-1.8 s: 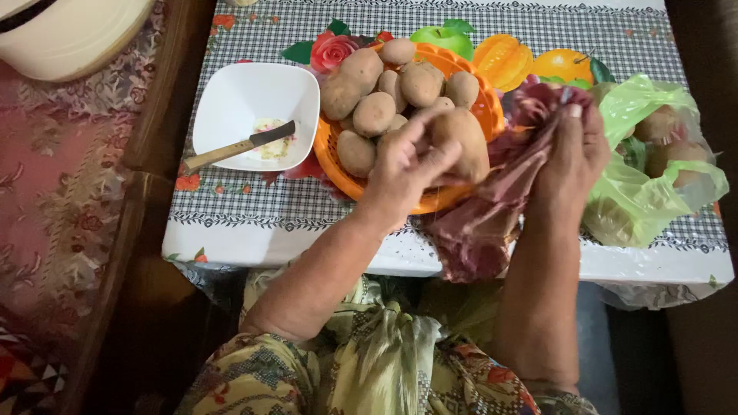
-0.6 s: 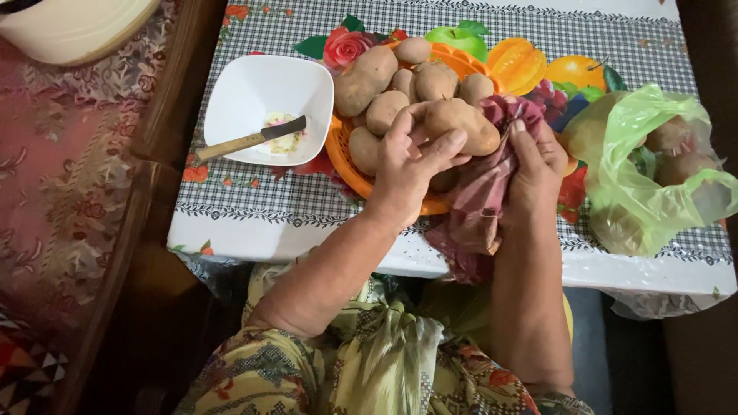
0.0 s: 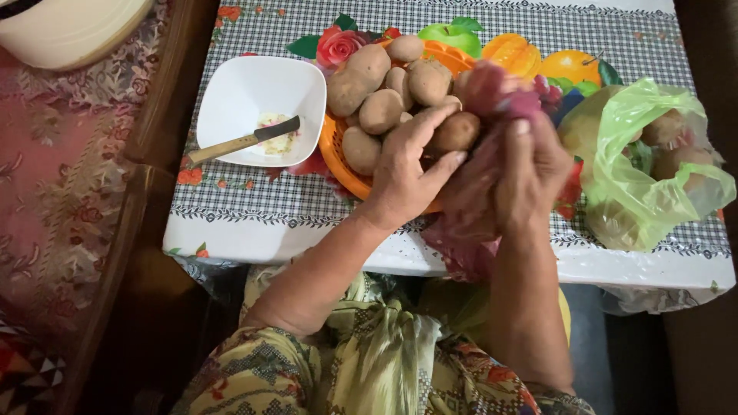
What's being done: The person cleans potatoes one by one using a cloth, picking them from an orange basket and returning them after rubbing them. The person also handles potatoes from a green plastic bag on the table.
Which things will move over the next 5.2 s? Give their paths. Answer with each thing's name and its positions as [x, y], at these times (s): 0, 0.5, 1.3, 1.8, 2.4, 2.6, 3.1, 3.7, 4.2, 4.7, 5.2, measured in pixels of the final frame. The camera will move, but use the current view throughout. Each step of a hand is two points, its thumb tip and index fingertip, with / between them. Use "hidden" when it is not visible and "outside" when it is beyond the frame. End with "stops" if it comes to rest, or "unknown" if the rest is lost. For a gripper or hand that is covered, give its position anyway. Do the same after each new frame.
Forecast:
maroon cloth: [482, 179] [474, 201] [453, 182] [492, 177] [449, 205] [467, 193] [447, 171] [511, 166] [447, 168] [454, 190] [497, 193]
oblong reddish-brown potato: [458, 133] [476, 156] [445, 142] [458, 142] [446, 159] [445, 148] [427, 152] [415, 126] [425, 146] [455, 151] [472, 163]
left hand: [462, 153]/[454, 103] [478, 178]/[484, 127] [447, 159]/[446, 110] [458, 149]/[456, 104] [463, 164]/[468, 141] [464, 157]/[457, 136] [427, 119]/[443, 124] [387, 98]/[434, 101] [414, 117]/[433, 91] [456, 148]/[469, 117] [466, 149]/[489, 121]
right hand: [521, 125]/[507, 104] [521, 114]/[492, 104] [479, 133]/[470, 116] [549, 113]/[534, 87] [485, 128]/[463, 119] [511, 113]/[492, 106] [467, 146]/[452, 130] [597, 115]/[549, 96] [464, 148]/[464, 114] [487, 130]/[477, 118] [556, 114]/[549, 106]

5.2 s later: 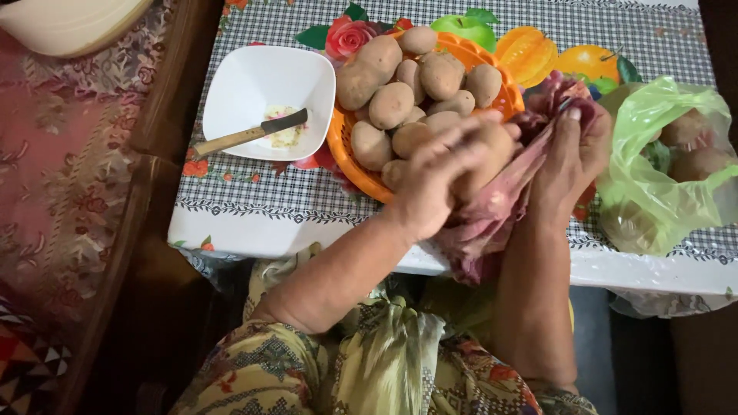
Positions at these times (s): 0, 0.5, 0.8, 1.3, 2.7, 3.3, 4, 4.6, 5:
maroon cloth: [507, 190] [509, 181] [472, 168] [606, 164] [526, 153] [462, 170] [480, 143] [460, 197] [503, 186]
oblong reddish-brown potato: [484, 159] [463, 157] [428, 144] [430, 141] [479, 149] [468, 161] [432, 138] [475, 174] [503, 165]
left hand: [478, 144]/[503, 115] [497, 166]/[493, 136] [450, 128]/[438, 121] [436, 110]/[445, 101] [467, 127]/[477, 113] [475, 144]/[475, 136] [420, 108]/[446, 102] [463, 142]/[486, 125] [497, 154]/[507, 145]
right hand: [572, 109]/[566, 101] [579, 115]/[576, 76] [503, 157]/[506, 132] outside/[706, 78] [599, 107]/[594, 88] [501, 126]/[496, 120] [506, 128]/[504, 99] [495, 134]/[482, 122] [564, 118]/[548, 105]

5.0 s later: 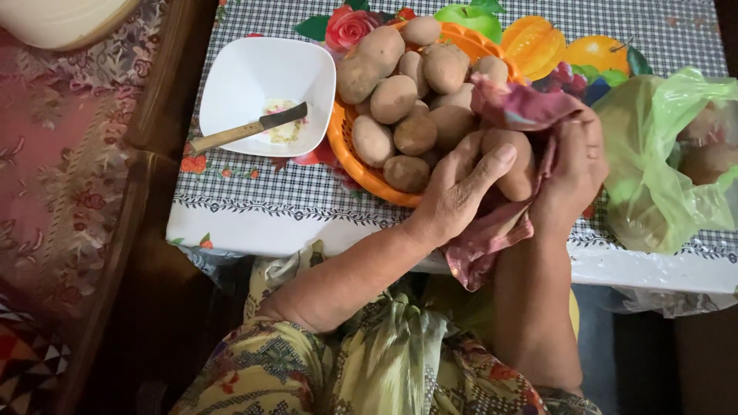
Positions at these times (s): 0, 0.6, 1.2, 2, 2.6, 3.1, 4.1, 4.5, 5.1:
maroon cloth: [519, 190] [518, 183] [675, 192] [603, 275] [603, 275] [603, 275] [603, 275] [603, 275] [603, 248]
oblong reddish-brown potato: [510, 163] [511, 133] [437, 97] [426, 96] stops
large plump brown potato: hidden hidden hidden hidden hidden hidden hidden [642, 110] [484, 133]
green plastic bag of potatoes: [665, 159] [665, 159] [665, 159] [687, 161] [653, 183] [659, 185] [667, 181] [681, 186] [656, 161]
left hand: [505, 151]/[515, 142] [496, 171]/[488, 103] [446, 123]/[433, 78] [500, 161]/[499, 138] [612, 186]/[619, 187] [587, 147]/[592, 141] [621, 131]/[632, 130] [648, 122]/[635, 85] [469, 137]/[479, 115]
right hand: [575, 114]/[559, 100] [594, 118]/[573, 106] [695, 124]/[658, 129] [597, 162]/[623, 155] [527, 182]/[528, 168] [506, 195]/[521, 171] [529, 192]/[542, 174] [532, 176]/[540, 159] [631, 154]/[632, 136]

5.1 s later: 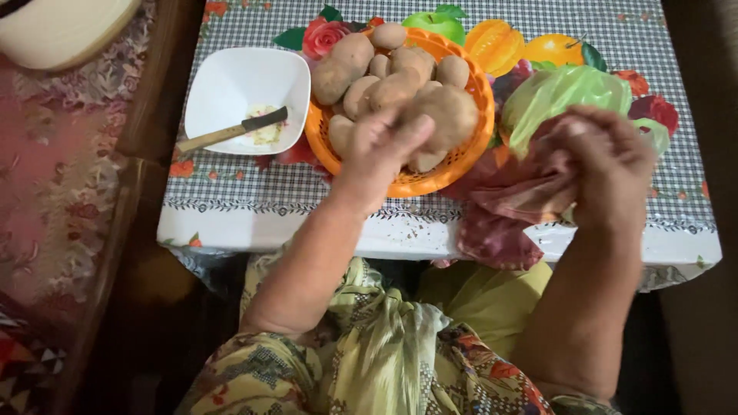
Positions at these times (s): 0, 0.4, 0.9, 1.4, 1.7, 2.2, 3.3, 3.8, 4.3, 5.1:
maroon cloth: [519, 194] [519, 170] [503, 161] [426, 86] [419, 94] [498, 121] [451, 137] [437, 124] [430, 116] [455, 120]
large plump brown potato: [441, 119] [388, 83] [409, 106] [440, 115] [443, 144] [484, 160] [459, 130] [443, 124] [440, 115] [447, 113]
left hand: [425, 121]/[436, 103] [361, 97]/[374, 65] [392, 113]/[400, 79] [446, 141]/[425, 91] [448, 161]/[452, 116] [474, 190]/[479, 133] [455, 155]/[449, 108] [424, 124]/[434, 103] [431, 127]/[430, 98] [430, 130]/[436, 83]
right hand: [574, 132]/[575, 116] [600, 103]/[568, 92] [617, 116]/[574, 84] [545, 116]/[524, 92] [493, 102]/[470, 90] [550, 84]/[517, 79] [523, 92]/[507, 73] [492, 119]/[486, 111] [507, 94]/[492, 82] [544, 97]/[511, 78]

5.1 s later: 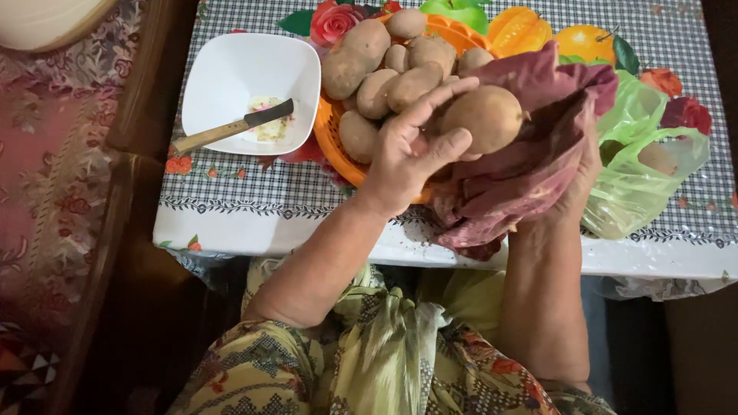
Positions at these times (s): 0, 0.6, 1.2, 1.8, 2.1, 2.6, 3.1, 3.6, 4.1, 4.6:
maroon cloth: [530, 156] [503, 134] [514, 152] [524, 162] [523, 152] [475, 152] [520, 153] [471, 143] [521, 171] [528, 156]
large plump brown potato: [482, 120] [474, 123] [479, 115] [494, 139] [463, 119] [453, 137] [457, 141] [456, 134] [464, 159] [457, 119]
left hand: [463, 139]/[470, 84] [486, 149]/[463, 106] [466, 125]/[467, 98] [479, 145]/[491, 112] [439, 111]/[468, 93] [464, 163]/[461, 105] [440, 152]/[473, 115] [478, 144]/[483, 126] [446, 126]/[492, 166] [434, 110]/[459, 108]
right hand: [592, 104]/[551, 78] [513, 123]/[514, 111] [564, 116]/[535, 89] [566, 107]/[531, 86] [600, 102]/[559, 64] [498, 137]/[491, 120] [574, 105]/[560, 80] [494, 145]/[490, 124] [567, 101]/[550, 87] [599, 123]/[577, 90]

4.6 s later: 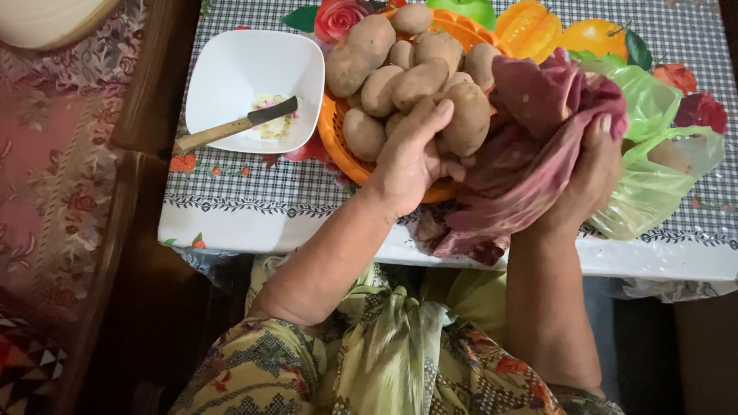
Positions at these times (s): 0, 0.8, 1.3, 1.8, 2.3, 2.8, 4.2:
maroon cloth: [536, 156] [522, 180] [471, 150] [517, 157] [526, 147] [518, 149] [504, 157]
large plump brown potato: [464, 118] [494, 172] [451, 107] [431, 99] [444, 103] [471, 124] [461, 115]
left hand: [440, 108]/[466, 106] [509, 199]/[504, 141] [436, 101]/[459, 84] [412, 83]/[434, 75] [446, 117]/[439, 79] [492, 159]/[467, 101] [470, 141]/[461, 88]
right hand: [610, 122]/[587, 87] [549, 101]/[535, 102] [473, 144]/[491, 98] [575, 106]/[559, 95] [524, 117]/[510, 93] [525, 133]/[518, 110] [500, 140]/[512, 119]

